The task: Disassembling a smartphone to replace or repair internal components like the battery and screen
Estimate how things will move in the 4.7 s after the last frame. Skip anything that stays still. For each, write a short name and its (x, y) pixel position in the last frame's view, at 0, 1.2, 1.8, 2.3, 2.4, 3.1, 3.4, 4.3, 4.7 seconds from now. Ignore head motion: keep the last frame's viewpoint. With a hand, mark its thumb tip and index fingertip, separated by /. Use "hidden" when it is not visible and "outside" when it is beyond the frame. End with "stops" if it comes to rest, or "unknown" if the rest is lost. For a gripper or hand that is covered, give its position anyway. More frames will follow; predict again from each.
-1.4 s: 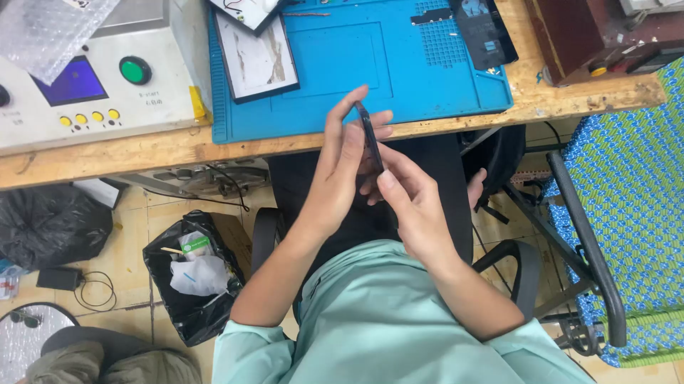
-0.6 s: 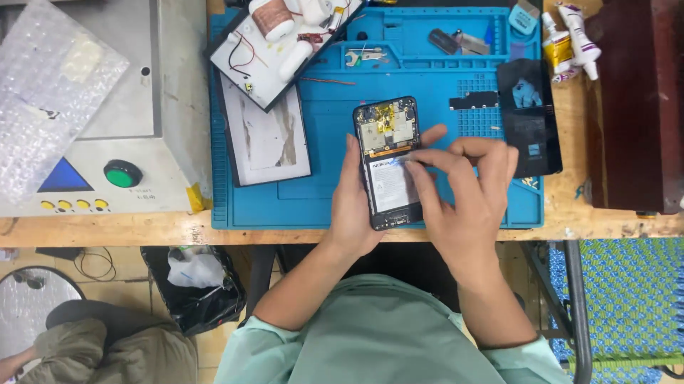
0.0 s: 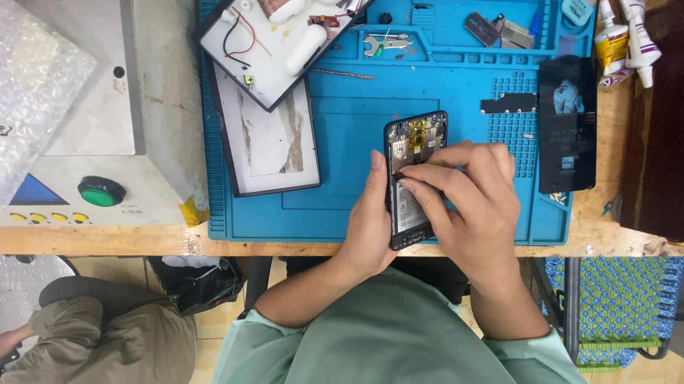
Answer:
black smartphone frame with circuit board: (417, 178) (420, 189) (421, 192) (418, 188) stops
left hand: (375, 155)/(428, 144) (379, 165)/(435, 154) (382, 174)/(428, 160) (378, 161)/(453, 147) (376, 156)/(455, 146) (380, 161)/(449, 154) (385, 160)/(454, 155) (374, 155)/(446, 163) (379, 156)/(448, 154)
right hand: (406, 173)/(408, 168) (465, 179)/(463, 172) (447, 180)/(455, 173) (474, 200)/(490, 187) (458, 221)/(469, 219) (439, 219)/(429, 219) (426, 215)/(429, 226) (419, 243)/(425, 246) (446, 219)/(437, 228)

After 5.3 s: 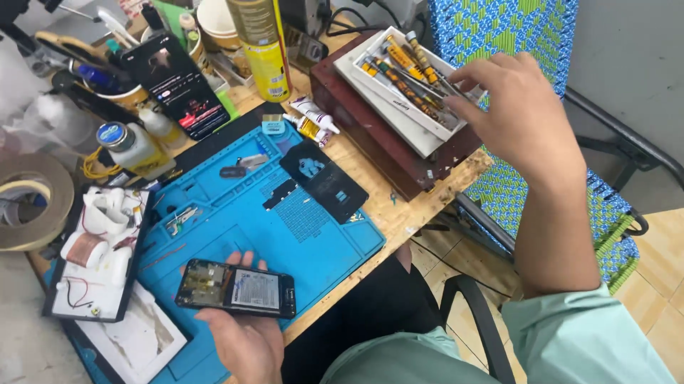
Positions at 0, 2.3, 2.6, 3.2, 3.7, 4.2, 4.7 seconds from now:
black smartphone frame with circuit board: (236, 288) (235, 309) (236, 305) (247, 296) (239, 292) (234, 289) (233, 287)
yellow-handled metal pry tool: hidden hidden (309, 237) (303, 264) (311, 260) (295, 273) (293, 309)
left hand: (202, 315)/(194, 270) (231, 356)/(194, 316) (235, 350)/(192, 306) (244, 344)/(207, 306) (242, 337)/(213, 299) (242, 321)/(219, 290) (241, 316)/(217, 287)
right hand: (450, 102)/(454, 85) (456, 200)/(469, 227) (319, 284)/(314, 270) (289, 279)/(288, 270) (298, 275)/(298, 270) (286, 283)/(278, 279) (294, 300)/(272, 295)

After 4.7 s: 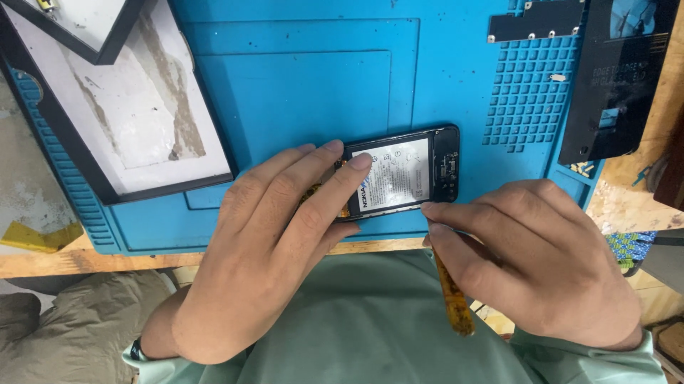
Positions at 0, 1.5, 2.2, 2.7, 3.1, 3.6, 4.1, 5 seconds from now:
black smartphone frame with circuit board: (374, 174) (372, 184) (371, 184) (372, 186) (363, 184) (370, 184) (374, 189) (372, 190)
white Nokia battery: (390, 176) (390, 176) (390, 176) (390, 176) (390, 176) (387, 176) (381, 178) (301, 68)
yellow-handled metal pry tool: (449, 277) (460, 291) (522, 238) (463, 253) (525, 204) (518, 219) (519, 215) hidden
left hand: (355, 220)/(357, 162) (350, 223)/(356, 158) (349, 230)/(355, 164) (350, 228)/(361, 166) (371, 223)/(363, 152) (376, 218)/(367, 153) (386, 219)/(371, 149) (277, 112)/(308, 50)
right hand: (443, 250)/(427, 230) (444, 256)/(453, 261) (473, 211)/(496, 213) (433, 216)/(442, 219) (475, 190)/(482, 192) (464, 206)/(467, 204) (467, 206)/(459, 201) unknown

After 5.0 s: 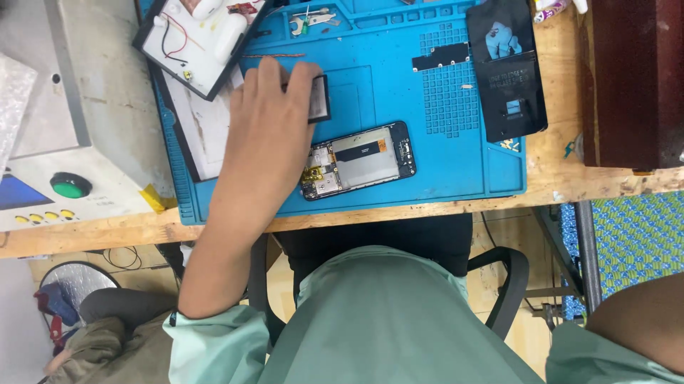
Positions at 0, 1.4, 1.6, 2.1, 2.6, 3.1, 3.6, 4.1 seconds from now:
black smartphone frame with circuit board: (356, 161) (363, 154) (360, 153) (348, 155) (530, 129) (509, 118) (473, 148) (448, 191)
left hand: (298, 117)/(310, 80) (326, 193)/(330, 128) (329, 193)/(328, 130) (324, 190)/(323, 116) (310, 196)/(301, 126) (312, 196)/(312, 130) (316, 199)/(312, 146) (304, 167)/(307, 148)

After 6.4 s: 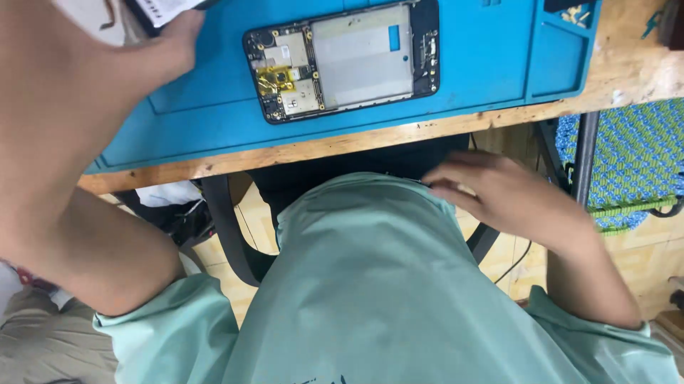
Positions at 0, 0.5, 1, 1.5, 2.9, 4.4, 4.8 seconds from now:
black smartphone frame with circuit board: (342, 61) (342, 61) (342, 61) (342, 61) (331, 36) (319, 26) (319, 26)
white Nokia battery: hidden (199, 128) (235, 140) (215, 187) (388, 63) (375, 45) (371, 44)
right hand: (435, 197)/(429, 187) (412, 181)/(412, 178) (411, 172)/(407, 175) (420, 184)/(411, 192) (412, 108)/(373, 46) (390, 89)/(358, 32) (392, 83)/(346, 32)

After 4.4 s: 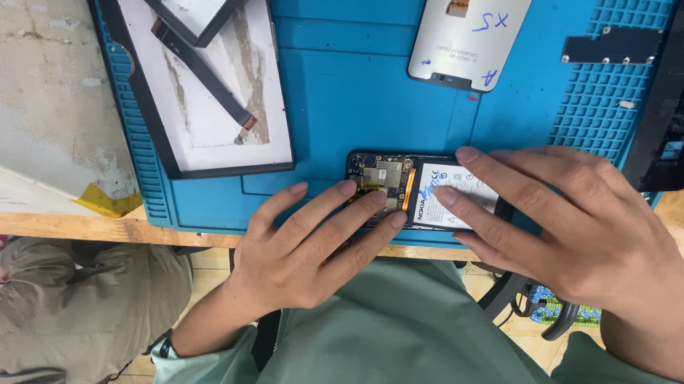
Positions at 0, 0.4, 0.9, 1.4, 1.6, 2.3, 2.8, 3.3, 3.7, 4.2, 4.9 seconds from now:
white Nokia battery: (456, 196) (454, 196) (455, 197) (453, 198) (454, 198) (450, 199) (449, 199) (453, 201) (452, 199) (451, 202) (460, 235)
left hand: (379, 236)/(397, 216) (381, 236)/(401, 214) (382, 234)/(402, 217) (382, 240)/(400, 216) (375, 240)/(386, 214) (374, 234)/(390, 219) (376, 240)/(390, 222) (379, 240)/(394, 223) (377, 240)/(391, 221) (378, 240)/(392, 223) (370, 263)/(393, 241)
right hand: (463, 239)/(450, 195) (466, 236)/(441, 193) (487, 210)/(424, 209) (455, 214)/(409, 206) (461, 217)/(412, 209) (451, 228)/(412, 212) (438, 234)/(406, 218) (425, 242)/(429, 201) (422, 237)/(435, 189) (430, 236)/(434, 193) (490, 180)/(507, 112)

